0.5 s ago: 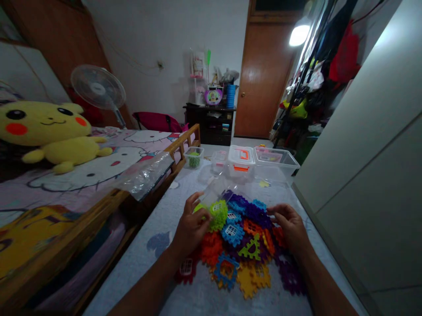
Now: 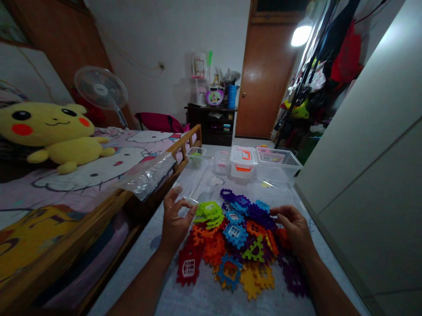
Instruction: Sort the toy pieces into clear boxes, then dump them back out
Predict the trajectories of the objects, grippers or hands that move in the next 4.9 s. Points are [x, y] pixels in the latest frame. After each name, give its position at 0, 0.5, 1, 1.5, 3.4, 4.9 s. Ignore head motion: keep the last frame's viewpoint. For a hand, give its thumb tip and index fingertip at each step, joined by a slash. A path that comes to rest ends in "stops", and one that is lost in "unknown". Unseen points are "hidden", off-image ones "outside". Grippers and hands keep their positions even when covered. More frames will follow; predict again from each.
shallow clear plastic box: [195, 184] [181, 196] [187, 196] [184, 192] [183, 184] [184, 179]
clear plastic tray: [266, 198] [265, 198] [261, 194] [213, 179] [187, 181] [186, 176]
left hand: [198, 207]/[193, 210] [181, 200]/[171, 197] [183, 200]/[182, 192] [187, 200]/[180, 192] [174, 180]/[173, 182] [201, 180]/[195, 173]
right hand: [276, 214]/[277, 213] [277, 211]/[279, 212] [275, 207]/[276, 209] [232, 192]/[227, 194] [297, 219]/[295, 215] [241, 189]/[236, 185]

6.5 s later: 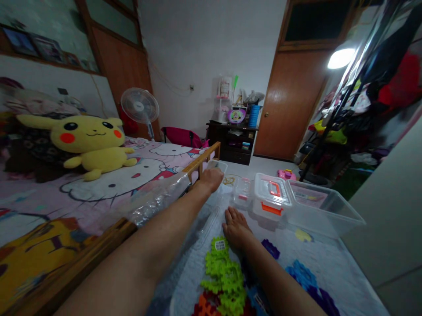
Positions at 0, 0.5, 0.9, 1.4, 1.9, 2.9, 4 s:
small clear plastic tub: [217, 170] [231, 214] [273, 274] outside outside outside outside
bunch of green toy tiles: hidden [231, 210] [265, 268] [302, 315] outside [270, 301] [262, 293]
left hand: [222, 178]/[221, 177] [232, 227]/[231, 232] [268, 295]/[264, 310] outside/[255, 282] outside/[258, 290] outside/[252, 302] [259, 295]/[264, 275]

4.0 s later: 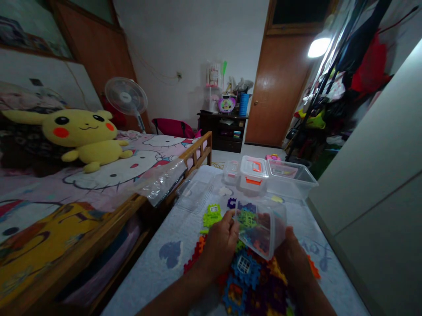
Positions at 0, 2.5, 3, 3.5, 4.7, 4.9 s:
small clear plastic tub: [260, 228] hidden hidden [215, 165] stops
right hand: [279, 231]/[265, 218] [233, 210]/[227, 199] stops

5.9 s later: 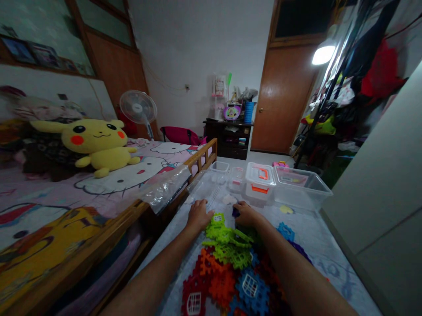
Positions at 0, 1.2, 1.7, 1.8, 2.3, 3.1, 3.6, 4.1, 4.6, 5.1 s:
pile of colorful interlocking toy tiles: [245, 270] [255, 280] [250, 282] [250, 284] [252, 278] stops
bunch of green toy tiles: [235, 246] [250, 254] [252, 250] [252, 249] [249, 236] [243, 229] [243, 222] stops
left hand: [212, 211]/[207, 203] [230, 303]/[221, 236] outside/[241, 262] outside/[242, 259] [250, 291]/[245, 243] [228, 251]/[218, 220] [239, 315]/[237, 238] [231, 257]/[232, 234] [218, 232]/[214, 216] [229, 230]/[224, 217]
right hand: [239, 221]/[231, 209] [269, 234]/[264, 220] [271, 266]/[275, 237] [267, 269]/[271, 238] [264, 260]/[260, 243] [249, 310]/[258, 238] [255, 292]/[247, 245] [268, 259]/[262, 243] [263, 258]/[266, 237] [254, 236]/[252, 218]

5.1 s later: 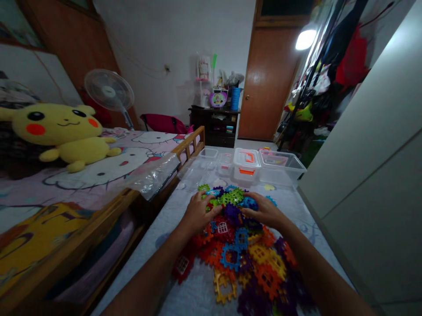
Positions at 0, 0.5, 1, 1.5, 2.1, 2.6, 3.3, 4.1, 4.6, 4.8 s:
pile of colorful interlocking toy tiles: [239, 245] [236, 243] [239, 251] [242, 253] [237, 250] [239, 252] [235, 249] stops
bunch of green toy tiles: [230, 197] [229, 198] [239, 204] hidden hidden hidden hidden hidden hidden hidden
left hand: [220, 207]/[215, 197] [230, 206]/[224, 191] [234, 215]/[239, 194] [216, 273]/[213, 225] [224, 249]/[223, 220] [218, 229]/[222, 214] outside/[212, 235] [222, 277]/[223, 233] [223, 276]/[219, 236] [223, 272]/[218, 228]
right hand: [242, 210]/[240, 195] [231, 215]/[230, 189] [240, 215]/[237, 192] [258, 219]/[265, 198] [235, 225]/[234, 195] [239, 213]/[229, 196] outside/[262, 246] [258, 247]/[246, 224] [247, 216]/[249, 200] [248, 235]/[252, 205]

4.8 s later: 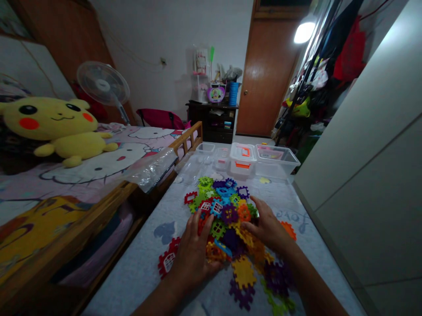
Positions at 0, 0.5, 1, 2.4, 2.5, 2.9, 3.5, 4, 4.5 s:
pile of colorful interlocking toy tiles: [230, 235] [232, 235] [236, 227] [233, 230] [233, 231] [233, 233] [231, 236] stops
left hand: [218, 257]/[214, 217] [225, 243]/[221, 208] [237, 221]/[241, 200] [230, 184]/[225, 191] [235, 181]/[232, 182] [236, 191]/[231, 192] [218, 204]/[219, 191] [186, 277]/[181, 226] [197, 219]/[195, 198]
right hand: [242, 223]/[246, 196] [233, 249]/[238, 203] [243, 226]/[245, 201] [256, 213]/[254, 201] [266, 207]/[262, 199] [270, 208]/[269, 207] [255, 205]/[251, 202] [234, 197]/[234, 193] [253, 214]/[249, 206]

